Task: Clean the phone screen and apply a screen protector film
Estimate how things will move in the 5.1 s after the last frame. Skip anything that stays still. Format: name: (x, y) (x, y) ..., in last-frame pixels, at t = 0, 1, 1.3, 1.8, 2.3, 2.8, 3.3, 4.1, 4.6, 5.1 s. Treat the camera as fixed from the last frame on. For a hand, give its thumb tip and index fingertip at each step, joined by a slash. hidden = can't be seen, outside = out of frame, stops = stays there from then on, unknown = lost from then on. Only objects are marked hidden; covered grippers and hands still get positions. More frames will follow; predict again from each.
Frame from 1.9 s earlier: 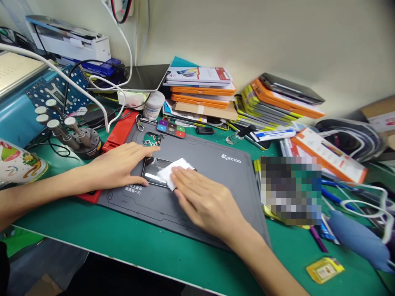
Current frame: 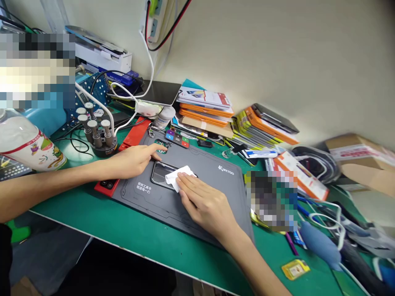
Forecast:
white cleaning cloth: (179, 178) (175, 167) (161, 162) (168, 164) (191, 171) (192, 176) (186, 181) (191, 175) (200, 172) (200, 170)
left hand: (150, 158)/(165, 150) (150, 151)/(161, 145) (149, 149)/(160, 145) (144, 151)/(150, 150) (143, 153)/(149, 157) (152, 157)/(154, 155) (154, 157)/(154, 157) (158, 179)/(164, 167) (158, 177)/(164, 170) (154, 178)/(164, 172)
right hand: (182, 191)/(170, 178) (178, 179)/(168, 169) (164, 175)/(158, 165) (169, 177)/(165, 167) (195, 181)/(185, 176) (198, 189)/(187, 183) (191, 189)/(182, 187) (199, 176)/(195, 177) (202, 186)/(196, 174) (201, 186)/(197, 174)

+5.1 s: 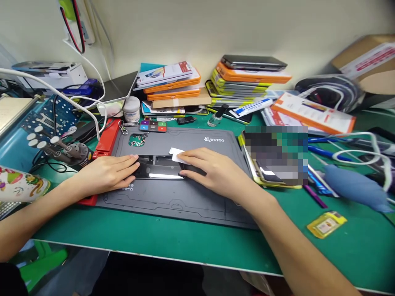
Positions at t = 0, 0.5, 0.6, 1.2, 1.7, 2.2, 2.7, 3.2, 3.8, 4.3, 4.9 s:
white cleaning cloth: (178, 155) (174, 158) (175, 158) (174, 157) (175, 157) (176, 158) (170, 164) (167, 174) (162, 168) (161, 163) (158, 171)
left hand: (132, 178)/(142, 168) (130, 181)/(139, 173) (131, 180)/(139, 173) (131, 181)/(138, 172) (131, 179)/(138, 172) (137, 183)/(140, 155) (137, 182)/(141, 157) (137, 182)/(141, 157) (138, 183)/(141, 157) stops
right hand: (182, 171)/(177, 160) (181, 174)/(175, 164) (181, 174)/(175, 164) (181, 176)/(176, 164) (180, 175)/(175, 164) (180, 175)/(175, 164) (179, 178)/(170, 174) (177, 184)/(165, 180) (167, 186)/(154, 175) (166, 182)/(153, 174) (167, 182)/(159, 179)

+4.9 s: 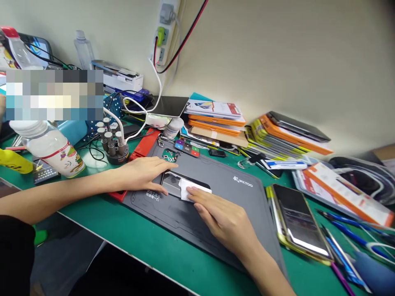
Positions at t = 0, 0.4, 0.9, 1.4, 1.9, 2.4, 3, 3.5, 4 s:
white cleaning cloth: (193, 189) (194, 185) (193, 182) (190, 173) (183, 172) (179, 171) (177, 173) (181, 163) (182, 164)
black smartphone: (185, 188) (185, 187) (184, 188) (186, 185) (182, 187) (180, 184) (184, 186) (182, 181) (181, 182)
left hand: (166, 195)/(176, 168) (166, 194)/(177, 167) (167, 194)/(176, 165) (166, 194)/(175, 162) (166, 194)/(174, 160) (167, 193)/(174, 160) (171, 193)/(181, 160) stops
right hand: (200, 203)/(190, 196) (191, 206)/(186, 189) (196, 195)/(188, 185) (189, 189)/(181, 178) (181, 187)/(174, 175) (174, 185)/(169, 173) (167, 195)/(166, 177) (175, 185)/(174, 171) (172, 185)/(172, 172)

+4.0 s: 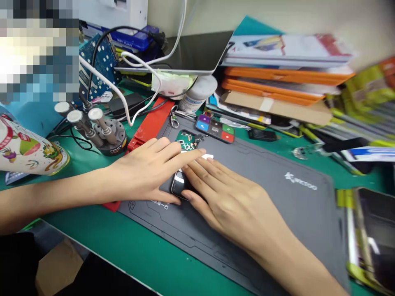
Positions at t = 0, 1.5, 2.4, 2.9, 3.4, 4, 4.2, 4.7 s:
white cleaning cloth: (201, 157) (186, 169) (243, 197) (239, 190) (234, 184) (213, 180) (188, 166) (227, 199)
black smartphone: (197, 186) (202, 191) (207, 194) (210, 188) (209, 186) (202, 189) (208, 195) (206, 199)
left hand: (180, 199)/(198, 153) (168, 189)/(192, 149) (172, 194)/(176, 175) (178, 195)/(182, 160) (178, 192)/(183, 161) (172, 192)/(178, 160) (178, 186)/(162, 168) (178, 166)/(161, 168)
right hand: (182, 190)/(184, 167) (172, 200)/(168, 177) (241, 237)/(245, 218) (232, 242)/(232, 208) (235, 233)/(231, 197) (198, 225)/(197, 192) (164, 203)/(169, 172) (205, 230)/(207, 200)

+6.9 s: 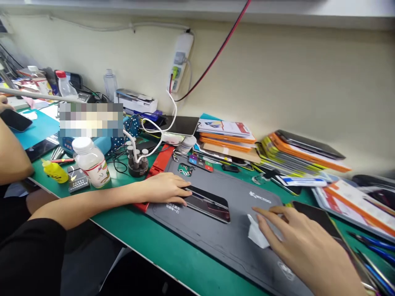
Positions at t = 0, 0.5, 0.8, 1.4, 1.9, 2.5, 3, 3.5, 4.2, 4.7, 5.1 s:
white cleaning cloth: (258, 231) (259, 228) (260, 227) (261, 224) stops
left hand: (186, 204)/(189, 194) (186, 204)/(188, 192) (184, 201)/(188, 192) (184, 203)/(184, 196) (189, 203)/(191, 187) (185, 202)/(188, 188) (183, 200)/(187, 190) (185, 202)/(193, 187) (188, 203)/(196, 190) (194, 197)/(197, 191) (199, 188)/(199, 186)
right hand: (259, 218)/(250, 211) (236, 220)/(223, 209) (240, 227)/(224, 216) (234, 225)/(223, 217) (234, 222)/(222, 211) (235, 221)/(222, 213) (233, 219)/(220, 210) (236, 222)/(223, 213) (240, 225)/(227, 214) (246, 219)/(233, 209) (239, 197)/(228, 186)

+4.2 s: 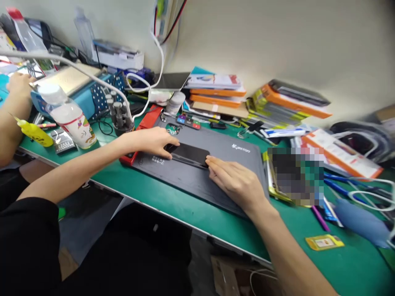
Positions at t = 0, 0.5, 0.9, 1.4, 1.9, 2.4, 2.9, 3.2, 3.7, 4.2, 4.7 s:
left hand: (169, 159)/(178, 148) (174, 151)/(178, 148) (178, 142)/(180, 143) (176, 149)/(181, 137) (173, 152)/(186, 126) (173, 152)/(185, 127) (172, 153)/(183, 130) (173, 154)/(184, 131) (172, 154)/(185, 133) (173, 155)/(187, 134) (173, 154)/(186, 150)
right hand: (212, 170)/(202, 162) (217, 164)/(207, 158) (213, 146)/(206, 141) (210, 156)/(209, 142) (205, 162)/(208, 140) (205, 162)/(207, 140) (205, 163)/(208, 139) (205, 162)/(207, 140) (205, 163)/(206, 142) (206, 162)/(207, 143) (210, 165)/(209, 154)

